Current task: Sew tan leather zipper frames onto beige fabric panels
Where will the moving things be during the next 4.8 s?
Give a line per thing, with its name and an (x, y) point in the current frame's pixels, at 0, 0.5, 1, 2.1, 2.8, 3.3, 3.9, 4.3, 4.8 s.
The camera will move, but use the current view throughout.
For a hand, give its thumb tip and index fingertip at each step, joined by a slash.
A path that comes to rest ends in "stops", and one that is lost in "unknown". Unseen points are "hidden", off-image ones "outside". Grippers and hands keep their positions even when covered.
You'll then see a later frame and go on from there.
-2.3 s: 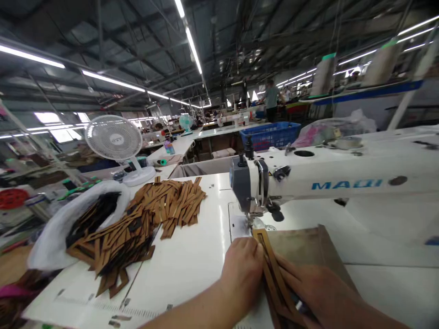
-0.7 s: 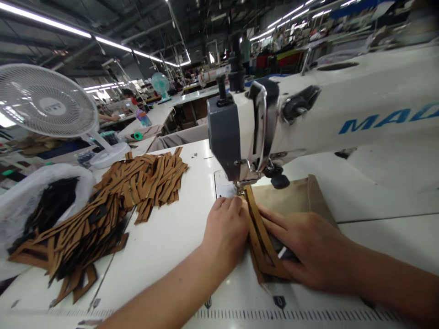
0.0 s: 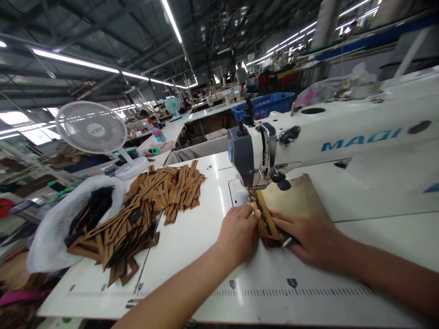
tan leather zipper frame: (264, 219) (266, 218) (265, 219) (264, 211) (260, 202) (261, 203) (262, 204) (263, 202) (262, 200)
beige fabric panel: (294, 203) (297, 210) (297, 210) (294, 205) (288, 197) (288, 196) (291, 183) (290, 182) (286, 195)
metal thread snips: (287, 242) (303, 270) (299, 269) (288, 261) (278, 240) (287, 228) (290, 224) (292, 221) (294, 217)
left hand: (257, 224)/(262, 214) (257, 228)/(264, 218) (263, 241)/(264, 216) (260, 220)/(264, 216) (251, 217)/(258, 212) (259, 217)/(264, 210) (262, 216)/(265, 212) (263, 214)/(267, 211) (257, 213)/(265, 212)
right hand: (287, 235)/(262, 219) (310, 263)/(273, 240) (306, 263)/(275, 245) (287, 246)/(264, 231) (282, 229)/(265, 224) (279, 218)/(273, 216) (268, 199)/(262, 202) unknown

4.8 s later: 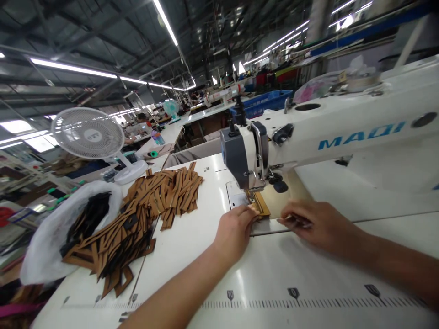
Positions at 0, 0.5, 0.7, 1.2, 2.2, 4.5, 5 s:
beige fabric panel: (285, 196) (287, 196) (288, 196) (289, 196) (282, 185) hidden hidden
metal thread snips: (294, 220) (283, 235) (283, 236) (276, 232) (266, 213) hidden hidden
left hand: (255, 217)/(263, 215) (258, 220)/(264, 219) (260, 223)/(265, 218) (259, 233)/(263, 225) (254, 211)/(255, 211) unknown
right hand: (282, 216)/(282, 218) (283, 228)/(271, 228) (283, 228)/(272, 230) (275, 221)/(257, 219) (266, 205)/(255, 206) unknown

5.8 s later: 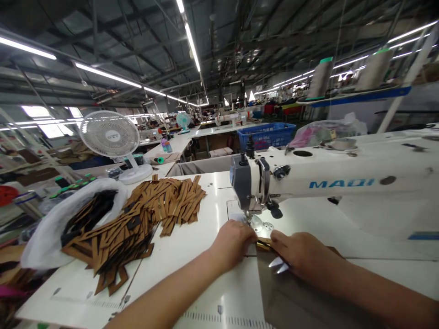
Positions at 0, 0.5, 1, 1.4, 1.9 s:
tan leather zipper frame: (265, 244) (298, 239) (298, 231) (298, 225) (297, 218)
beige fabric panel: (305, 297) (297, 269) (295, 266) (298, 270) (301, 245)
metal thread snips: (280, 265) (266, 226) (268, 226) (268, 225) (279, 233)
left hand: (253, 240)/(256, 244) (260, 241)/(256, 235) (255, 234)/(257, 234) (250, 239)/(251, 233) (324, 291)/(303, 253)
right hand: (286, 251)/(273, 251) (273, 233)/(273, 235) (274, 235)/(276, 237) (275, 230)/(277, 234) (290, 227)/(280, 231)

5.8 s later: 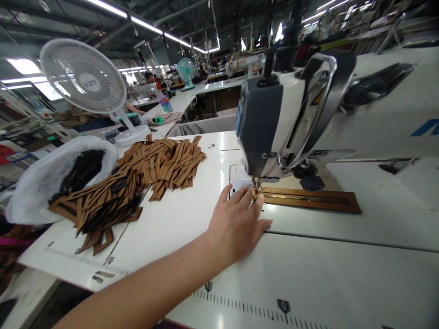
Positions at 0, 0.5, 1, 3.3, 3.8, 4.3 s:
tan leather zipper frame: (307, 198) (306, 200) (282, 193) (289, 192) (284, 192) (289, 189)
beige fabric panel: (302, 181) (302, 179) (312, 174) (318, 176) (317, 175) (317, 171)
left hand: (271, 220)/(263, 197) (270, 221)/(262, 197) (264, 221)/(263, 201) (264, 214)/(264, 197) (264, 217)/(263, 201) (257, 212)/(265, 205)

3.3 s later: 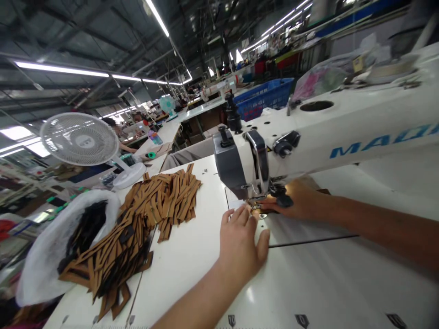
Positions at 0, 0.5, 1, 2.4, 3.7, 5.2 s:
tan leather zipper frame: (281, 205) (277, 205) (280, 203) (276, 246) (274, 224) (269, 243)
beige fabric panel: (298, 186) (298, 185) (295, 183) (318, 242) (338, 219) (329, 242)
metal thread snips: hidden hidden hidden (274, 227) hidden (304, 279)
left hand: (267, 231)/(263, 213) (267, 234)/(263, 218) (259, 231)/(265, 222) (261, 230)/(261, 224) (262, 230)/(263, 231) (284, 285)/(282, 282)

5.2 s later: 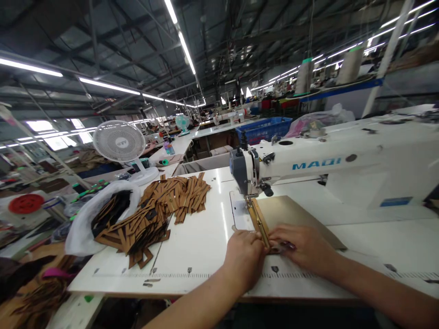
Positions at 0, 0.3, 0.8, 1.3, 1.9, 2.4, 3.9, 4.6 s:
tan leather zipper frame: (259, 224) (258, 221) (256, 218) (255, 214) (257, 215) (259, 214) (253, 208) (252, 205)
beige fabric panel: (296, 222) (298, 221) (293, 215) (287, 206) (286, 207) (285, 208) (281, 202) (282, 197)
metal thread snips: (280, 247) (276, 248) (274, 241) (270, 228) hidden hidden (263, 224) (261, 217)
left hand: (266, 249)/(266, 249) (265, 247)/(263, 228) (263, 238)/(262, 223) (259, 228)/(259, 216) (258, 228)/(258, 214) (258, 226)/(261, 213) (251, 218)/(255, 222) (250, 213)/(253, 213)
right hand: (280, 245)/(268, 244) (281, 245)/(261, 228) (276, 234)/(258, 219) (266, 222)/(254, 213) (261, 205)/(260, 210) (259, 198)/(259, 203) (266, 216)/(254, 214) (262, 210)/(252, 209)

